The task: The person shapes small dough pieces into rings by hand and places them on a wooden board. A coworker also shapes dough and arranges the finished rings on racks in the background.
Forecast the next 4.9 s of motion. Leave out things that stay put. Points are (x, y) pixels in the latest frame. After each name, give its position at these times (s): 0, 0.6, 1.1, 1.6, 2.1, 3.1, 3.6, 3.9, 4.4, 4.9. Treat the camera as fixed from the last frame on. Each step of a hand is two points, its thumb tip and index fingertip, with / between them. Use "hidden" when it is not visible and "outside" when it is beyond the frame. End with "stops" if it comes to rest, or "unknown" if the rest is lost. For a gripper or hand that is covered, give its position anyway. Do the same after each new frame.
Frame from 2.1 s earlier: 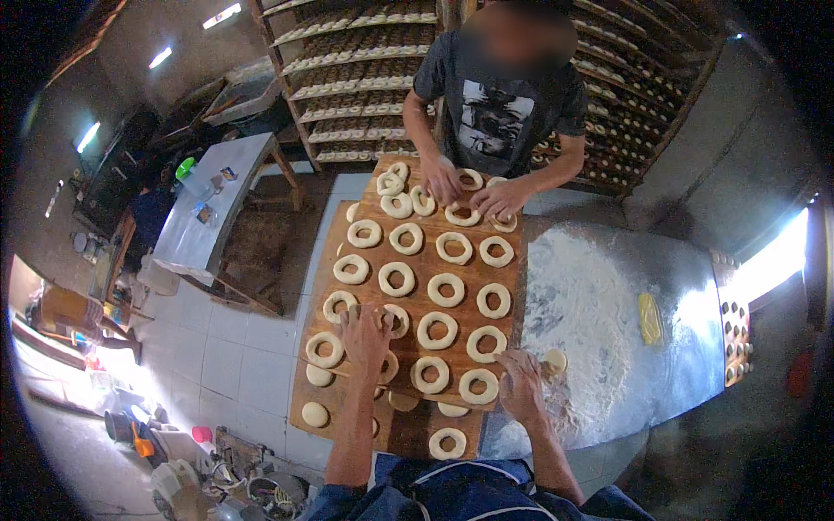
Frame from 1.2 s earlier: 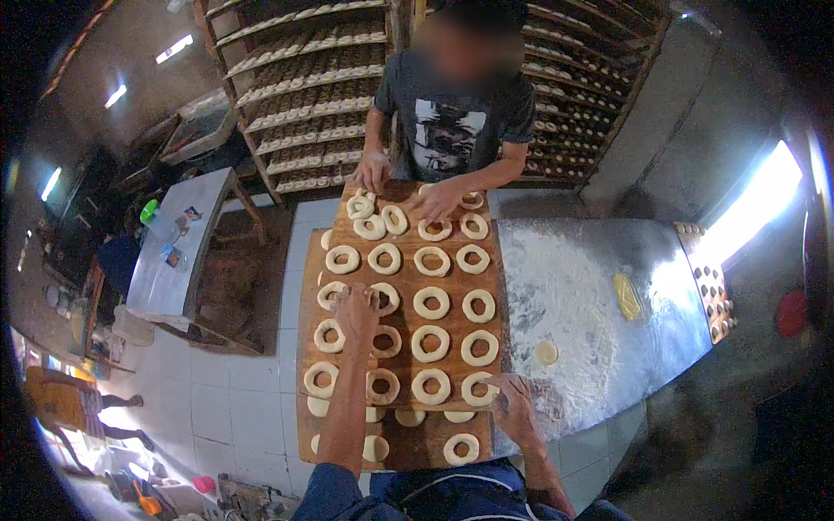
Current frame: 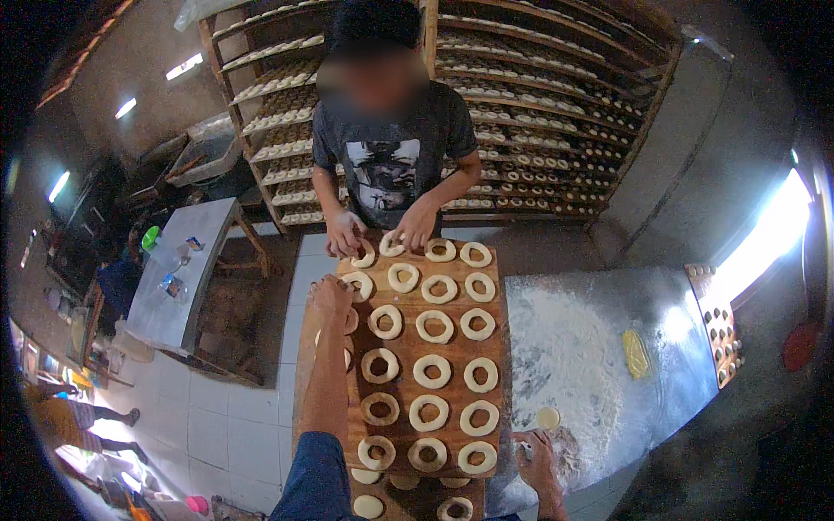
left hand: (352, 287)/(339, 284) (354, 275)/(342, 272) (354, 250)/(343, 251) (313, 277)/(309, 277) (346, 280)/(333, 276) (276, 352)/(271, 346) (333, 477)/(330, 471) (423, 520)/(417, 518) (445, 508)/(431, 504) (410, 473)/(395, 458)
right hand: (520, 451)/(517, 438) (515, 453)/(512, 442) (524, 459)/(523, 453) (508, 465)/(505, 455) (516, 473)/(513, 464) (536, 473)/(536, 461) (564, 451)/(565, 440) (554, 444)/(556, 430) (495, 509)/(490, 499) (479, 482)/(480, 465)

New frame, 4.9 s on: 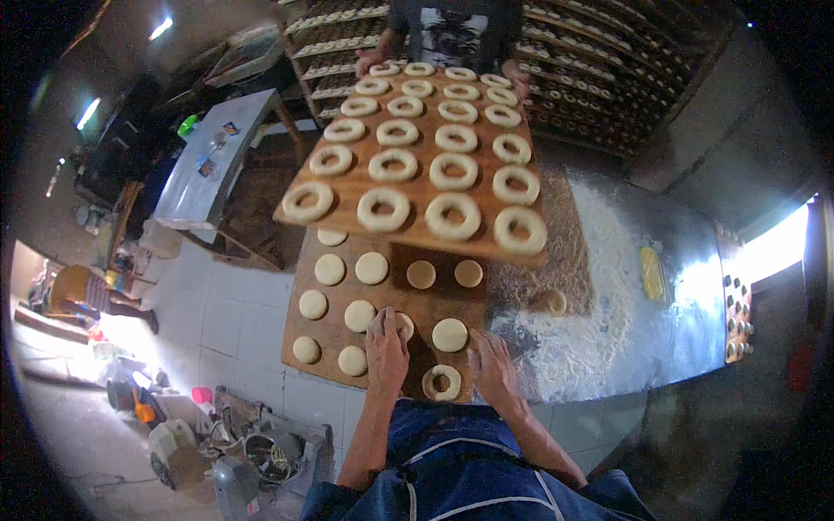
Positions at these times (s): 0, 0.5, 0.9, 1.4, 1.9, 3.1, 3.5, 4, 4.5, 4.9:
pale dough piece: (450, 335) (452, 353) (587, 314) (593, 329) (588, 323) (572, 339) (536, 362) (462, 355) (451, 333) (454, 333)
pale dough piece: (401, 327) (421, 336) (577, 330) hidden hidden hidden (565, 329) stops
left hand: (402, 329)/(390, 310) (429, 340)/(421, 329) (578, 338)/(577, 320) (585, 329)/(583, 324) (587, 314)/(586, 309) (568, 326)/(558, 323) (515, 338)/(520, 348) (422, 334)/(435, 347) (443, 330)/(435, 317) (367, 362)/(351, 346)
right hand: (471, 354)/(475, 332) (451, 358)/(455, 331) (592, 315)/(599, 311) (584, 336)/(601, 317) (594, 312)/(579, 312) (575, 327)/(568, 337) (540, 363)/(539, 348) (464, 356)/(464, 351) (459, 325)/(468, 303) (350, 322)/(349, 305)

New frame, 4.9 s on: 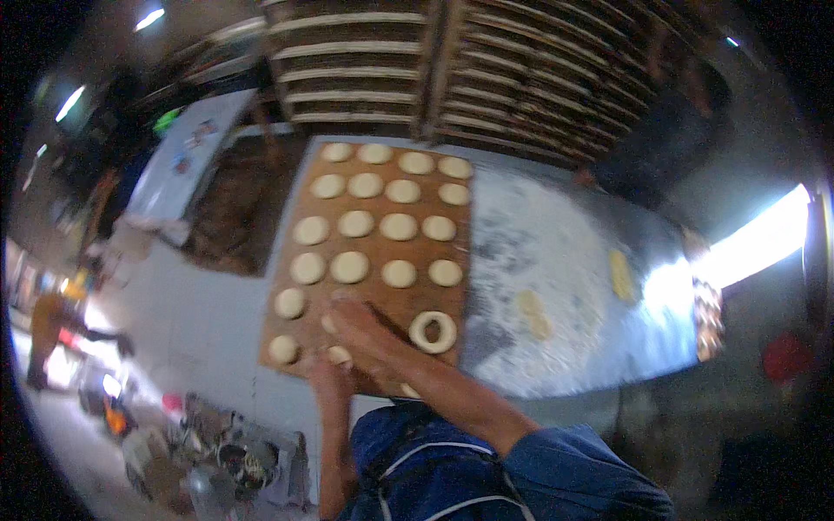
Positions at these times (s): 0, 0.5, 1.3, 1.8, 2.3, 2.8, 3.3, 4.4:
pale dough piece: (334, 320) (549, 346) (577, 341) (583, 345) (561, 346) (520, 358) (453, 388) (384, 372)
pale dough piece: (338, 357) (514, 360) (540, 344) stops
left hand: (346, 364)/(330, 349) (512, 369)/(511, 353) (570, 343)/(566, 332) (566, 329)/(559, 328) (552, 339)/(543, 337) (510, 345)/(501, 357) (425, 371)/(429, 377) (395, 364)/(386, 351)
right hand: (328, 325)/(327, 308) (541, 355)/(541, 343) (571, 347)/(583, 330) (592, 326)/(570, 345) (567, 334)/(555, 351) (515, 365)/(511, 347) (449, 386)/(449, 387) (542, 349)/(549, 338)

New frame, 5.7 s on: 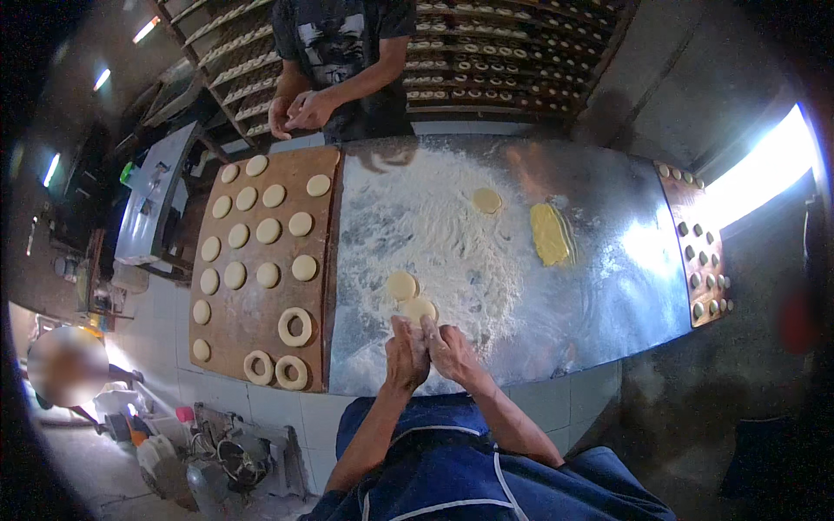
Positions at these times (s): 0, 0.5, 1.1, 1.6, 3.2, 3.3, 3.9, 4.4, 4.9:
pale dough piece: (418, 311) (418, 311) (418, 311) (418, 311) (422, 320) (429, 328) (378, 337) (302, 352) (247, 373)
pale dough piece: (427, 337) (385, 344) (309, 352) (257, 323) stops
left hand: (418, 332)/(411, 325) (381, 326)/(378, 339) (300, 333)/(306, 337) (249, 312)/(251, 320) (407, 318)/(408, 298) (412, 308)/(407, 300) (361, 316)/(367, 328) (282, 336)/(292, 344) (234, 363)/(248, 365)
right hand: (425, 331)/(426, 329) (388, 335)/(395, 334) (323, 352)/(332, 349) (277, 330)/(281, 299) (448, 291)/(428, 304) (446, 295)/(428, 316) (374, 317)/(384, 332) (302, 344)/(313, 348) (251, 379)/(255, 373)

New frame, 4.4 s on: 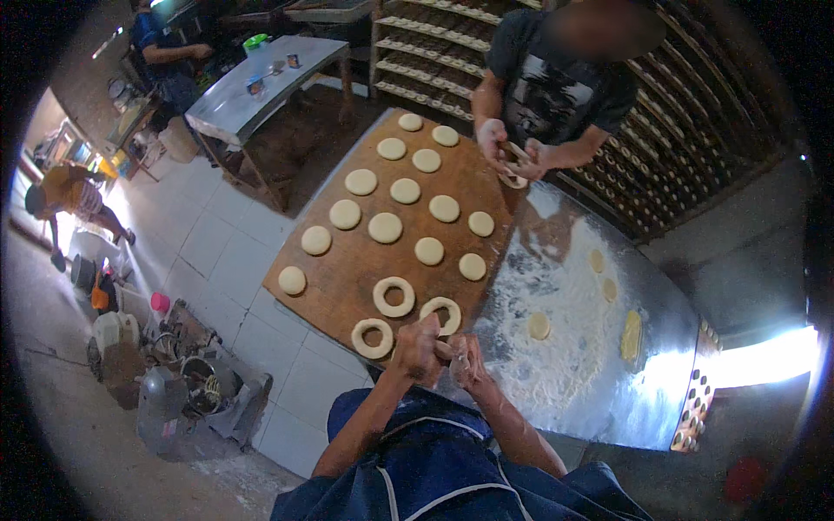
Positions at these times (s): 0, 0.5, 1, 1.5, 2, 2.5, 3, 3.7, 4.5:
pale dough piece: (444, 349) (366, 344) (334, 312) stops
pale dough piece: (315, 240) (315, 240) (315, 240) (312, 259) (553, 379) (558, 371) (564, 381) (554, 374) (485, 346)
pale dough piece: (292, 280) (292, 280) (292, 280) (301, 283) (531, 372) hidden hidden hidden (534, 370)
left hand: (430, 324)/(429, 335) (346, 323)/(353, 330) (323, 305)/(318, 303) (307, 294)/(292, 283) (524, 372)/(530, 359) (553, 371)/(549, 366) (557, 384)/(558, 359) (550, 359)/(540, 362) (478, 321)/(472, 331)
right hand: (446, 341)/(441, 346) (363, 350)/(363, 344) (346, 282)/(353, 252) (321, 271)/(318, 258) (553, 379)/(558, 372) (555, 377)/(569, 370) (576, 369)/(562, 359) (563, 363)/(542, 377) (491, 340)/(481, 342)

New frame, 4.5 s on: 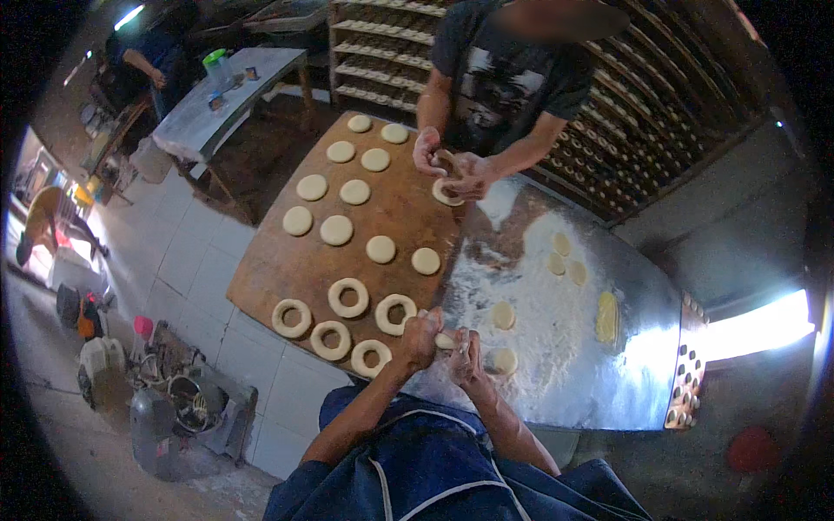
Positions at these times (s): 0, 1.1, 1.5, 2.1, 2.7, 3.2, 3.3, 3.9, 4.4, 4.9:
pale dough piece: (444, 341) (311, 281) (303, 276) stops
pale dough piece: (500, 362) (500, 362) (503, 364) (530, 357) (537, 368) (508, 360) (494, 359) (396, 336) (338, 328) (252, 303)
left hand: (436, 317)/(431, 327) (302, 272)/(295, 266) (393, 301)/(390, 290) (520, 360)/(517, 352) (524, 353)/(523, 350) (501, 349)/(494, 353) (493, 348)/(481, 347) (395, 318)/(390, 324) (337, 309)/(338, 318) (232, 290)/(250, 300)
right hand: (450, 335)/(442, 337) (422, 328)/(437, 300) (501, 369)/(509, 359) (523, 365)/(545, 340) (543, 346)/(519, 361) (505, 360)/(510, 343) (490, 366)/(499, 346) (411, 332)/(406, 333) (360, 345)/(358, 324) (261, 307)/(266, 296)

